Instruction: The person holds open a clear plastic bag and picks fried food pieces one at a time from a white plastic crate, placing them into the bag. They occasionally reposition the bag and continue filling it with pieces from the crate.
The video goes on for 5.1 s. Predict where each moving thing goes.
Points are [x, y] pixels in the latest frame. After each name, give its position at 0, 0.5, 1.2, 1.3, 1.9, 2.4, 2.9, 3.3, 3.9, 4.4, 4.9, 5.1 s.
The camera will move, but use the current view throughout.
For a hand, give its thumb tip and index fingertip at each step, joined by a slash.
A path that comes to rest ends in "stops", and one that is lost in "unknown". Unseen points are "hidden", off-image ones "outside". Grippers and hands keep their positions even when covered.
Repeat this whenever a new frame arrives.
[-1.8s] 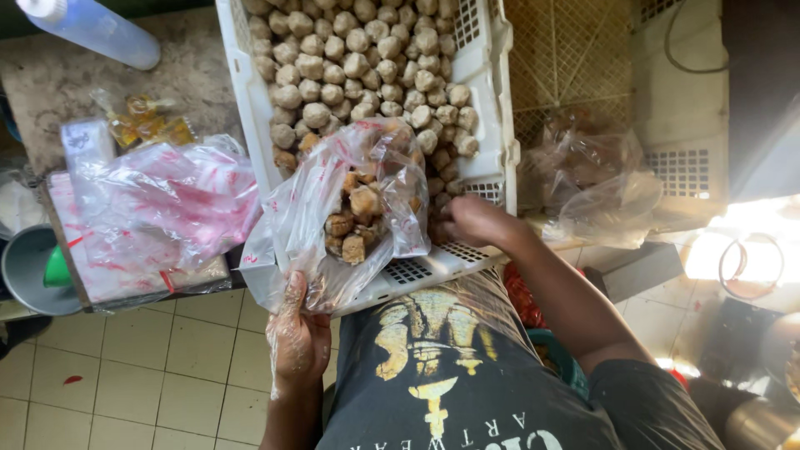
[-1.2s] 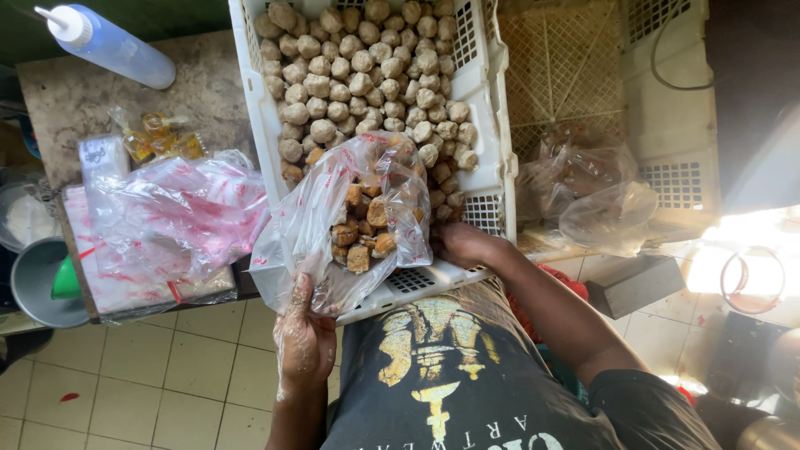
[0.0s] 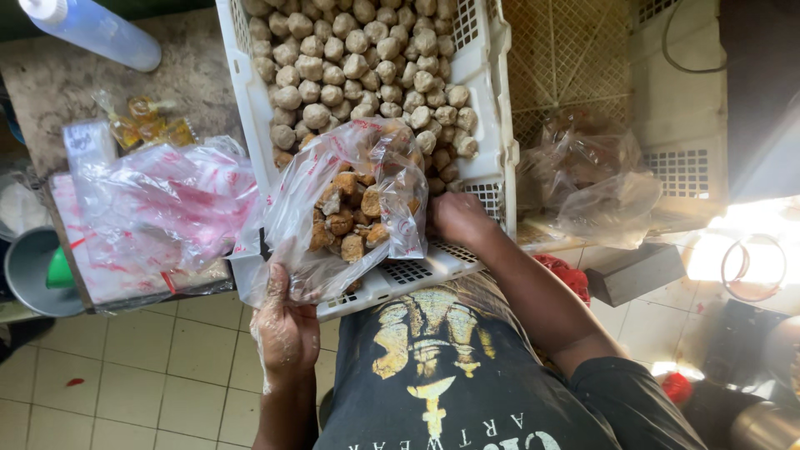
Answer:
clear plastic bag of fried pieces: [344, 212] [342, 213] [337, 193] [345, 192] [336, 103] [330, 139] [337, 148] [346, 155] [347, 146] [350, 144] [342, 151] [341, 154]
pale fried food piece: hidden hidden hidden hidden hidden hidden [443, 215] [370, 131] hidden hidden hidden hidden
left hand: [275, 271]/[289, 247] [277, 275]/[291, 252] [296, 247]/[303, 221] [298, 225]/[310, 199] [235, 173]/[213, 141] [275, 222]/[275, 187] [309, 235]/[289, 202] [313, 233]/[304, 195] [323, 236]/[316, 198] [318, 238]/[328, 202] [306, 240]/[305, 201] [315, 242]/[320, 204]
right hand: [438, 218]/[440, 215] [440, 217]/[442, 213] [369, 215]/[390, 128] [389, 183]/[404, 131] [453, 7]/[441, 17] [413, 226]/[416, 195] [425, 236]/[433, 203] [376, 178]/[383, 143] [423, 226]/[424, 200] [414, 198]/[407, 194] [403, 216]/[398, 214] [382, 252]/[371, 236]

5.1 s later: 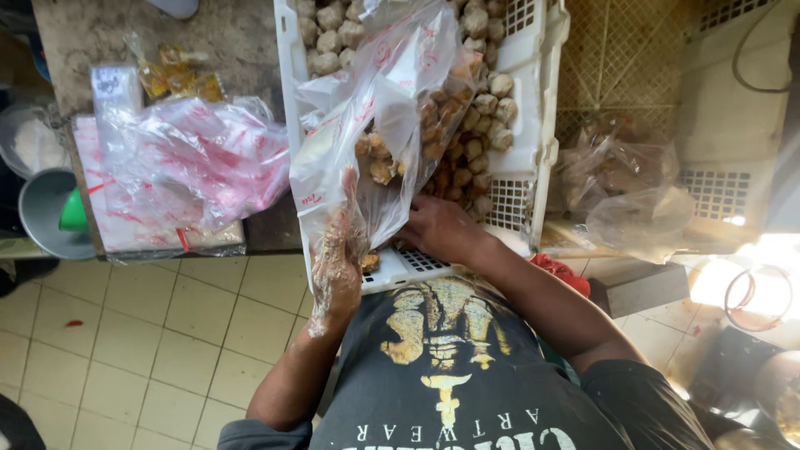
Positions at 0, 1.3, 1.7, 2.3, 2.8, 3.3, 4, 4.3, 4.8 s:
clear plastic bag of fried pieces: [379, 131] [383, 123] [392, 128] [390, 126] [394, 136] [395, 111] [399, 112] [394, 112] [401, 110]
left hand: [342, 218]/[350, 180] [340, 225]/[352, 190] [352, 228]/[364, 192] [357, 229]/[370, 196] [312, 192]/[318, 147] [344, 192]/[353, 170] [369, 213]/[379, 202] [356, 200]/[365, 187] [354, 205]/[356, 189]
right hand: [401, 237]/[392, 219] [413, 243]/[409, 226] [444, 144]/[435, 120] [427, 219]/[424, 209] [474, 155]/[484, 112] [374, 240]/[365, 228] [422, 169]/[417, 144] [390, 264]/[383, 252] [371, 291]/[361, 254]

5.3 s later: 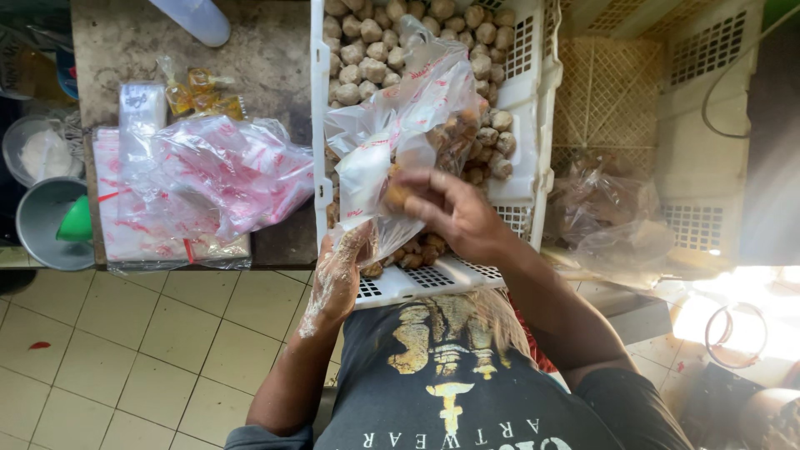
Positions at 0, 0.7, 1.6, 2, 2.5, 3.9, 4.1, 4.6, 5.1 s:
clear plastic bag of fried pieces: [402, 138] [400, 143] [399, 142] [395, 146] [393, 149] [388, 153] [389, 159] [397, 158] [396, 158]
left hand: [358, 230]/[363, 217] [352, 232]/[356, 215] [348, 226]/[355, 209] [339, 223]/[347, 220] [353, 242]/[361, 223] [333, 234]/[339, 213] [335, 236]/[341, 221] [347, 243]/[352, 228] [350, 239]/[361, 214]
right hand: [414, 220]/[404, 201] [357, 285]/[369, 280] [398, 269]/[394, 257] [368, 267]/[372, 247] [420, 209]/[407, 176] [424, 244]/[420, 230] [400, 246]/[401, 231] [414, 266]/[422, 258] [396, 263]/[401, 247]

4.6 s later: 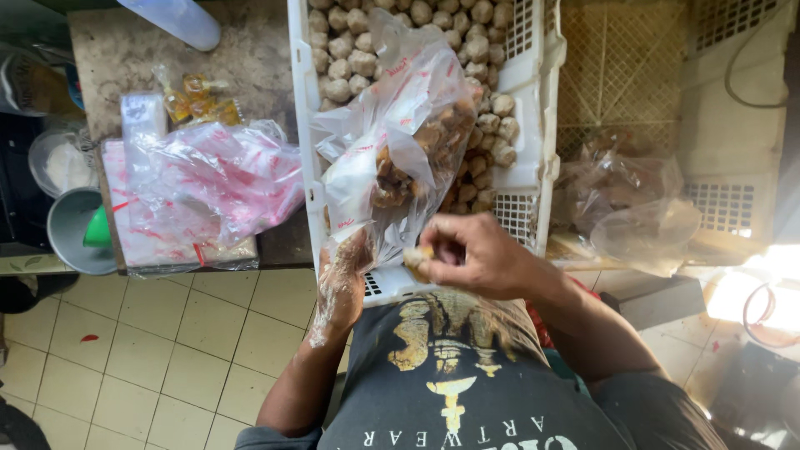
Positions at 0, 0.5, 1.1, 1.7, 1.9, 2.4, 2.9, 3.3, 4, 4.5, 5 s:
clear plastic bag of fried pieces: [398, 148] [394, 149] [408, 145] [404, 151] [402, 149] [397, 138] [407, 135] [424, 152] [564, 292] [494, 270] [481, 242]
crumpled translucent bag of food: [628, 210] [628, 210] [628, 210] [628, 210] [628, 210] [628, 210] [628, 210] [628, 210] [628, 210] [628, 210] [625, 185]
left hand: [351, 238]/[357, 222] [351, 235]/[362, 208] [376, 246]/[380, 236] [359, 246]/[364, 231] [354, 242]/[362, 226] [361, 234]/[372, 222] [324, 189]/[345, 163] [330, 146]/[377, 168] [487, 349]/[490, 307] [351, 343]/[396, 336] [432, 341]/[432, 290]
right hand: [417, 261]/[425, 251] [403, 255]/[408, 239] [431, 246]/[417, 236] [456, 245]/[448, 222] [461, 243]/[445, 214] [411, 188]/[412, 136] [519, 115]/[545, 84] [535, 186]/[512, 179] outside/[559, 351] [575, 230]/[597, 213] [532, 175]/[540, 188]

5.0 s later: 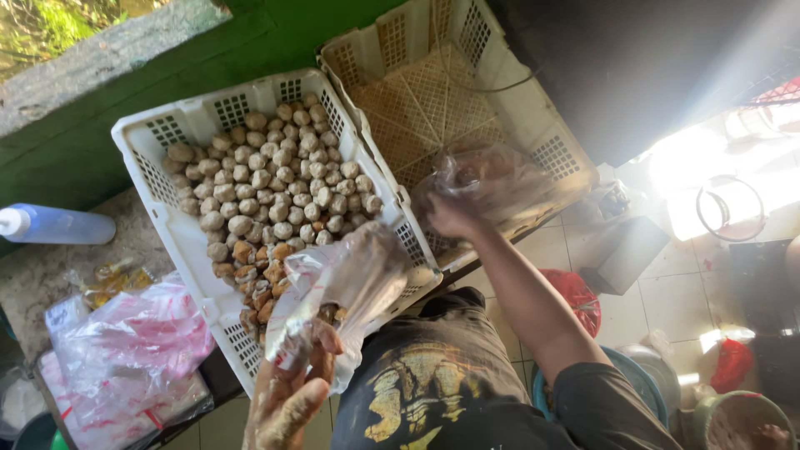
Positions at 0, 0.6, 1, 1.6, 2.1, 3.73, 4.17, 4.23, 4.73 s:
clear plastic bag of fried pieces: [344, 288] [322, 299] [258, 412] [507, 293] [547, 359] [744, 165] [710, 169] [711, 171] [716, 187]
crumpled translucent bag of food: [485, 185] [484, 189] [526, 179] [586, 286] [571, 367] [719, 170] [689, 175] [689, 175] [699, 196]
left hand: [324, 389]/[332, 347] [284, 308]/[290, 292] [212, 243]/[231, 192] outside/[622, 440] [542, 443]/[572, 417] unknown
right hand: [417, 213]/[432, 219] [478, 228]/[477, 211] [665, 152]/[649, 147] outside/[681, 394] [653, 443]/[612, 411] [748, 171]/[738, 176] [683, 166]/[681, 179] [688, 167]/[688, 177] [604, 248]/[595, 249]

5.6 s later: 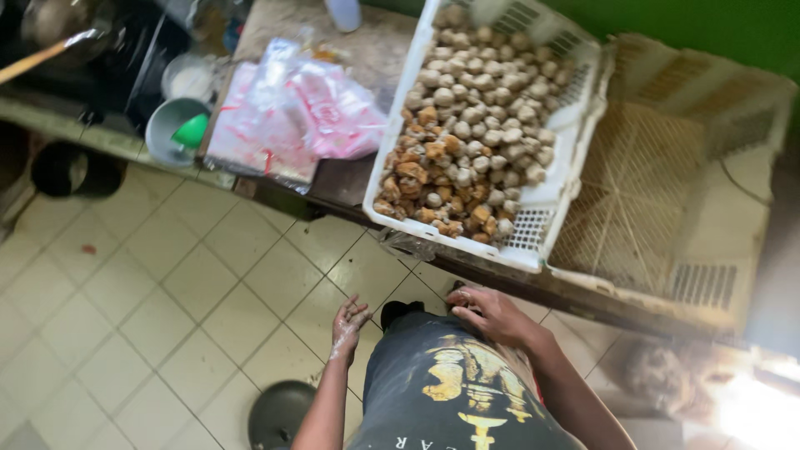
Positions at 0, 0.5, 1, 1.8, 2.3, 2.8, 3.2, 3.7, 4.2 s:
empty plastic bag with red print: hidden hidden hidden hidden [341, 127] [326, 101] [380, 189] [380, 251] [352, 247]
bundle of pink-printed plastic bags: [335, 112] [335, 112] [336, 116] [354, 129] [355, 119] [351, 125] [336, 96] stops
left hand: [373, 301]/[360, 279] [319, 233]/[313, 217] [315, 126]/[301, 123] [337, 151]/[294, 124] [350, 151]/[317, 117] [342, 148]/[316, 123] [284, 147]/[266, 112] [321, 268]/[371, 238] [405, 305]/[421, 278]
right hand: [455, 313]/[450, 302] [490, 302]/[498, 304] [322, 139]/[317, 131] [327, 148]/[332, 142] [314, 147]/[329, 139] [309, 148]/[328, 156] [560, 207]/[554, 206] [554, 253]/[556, 258] [395, 302]/[420, 250]

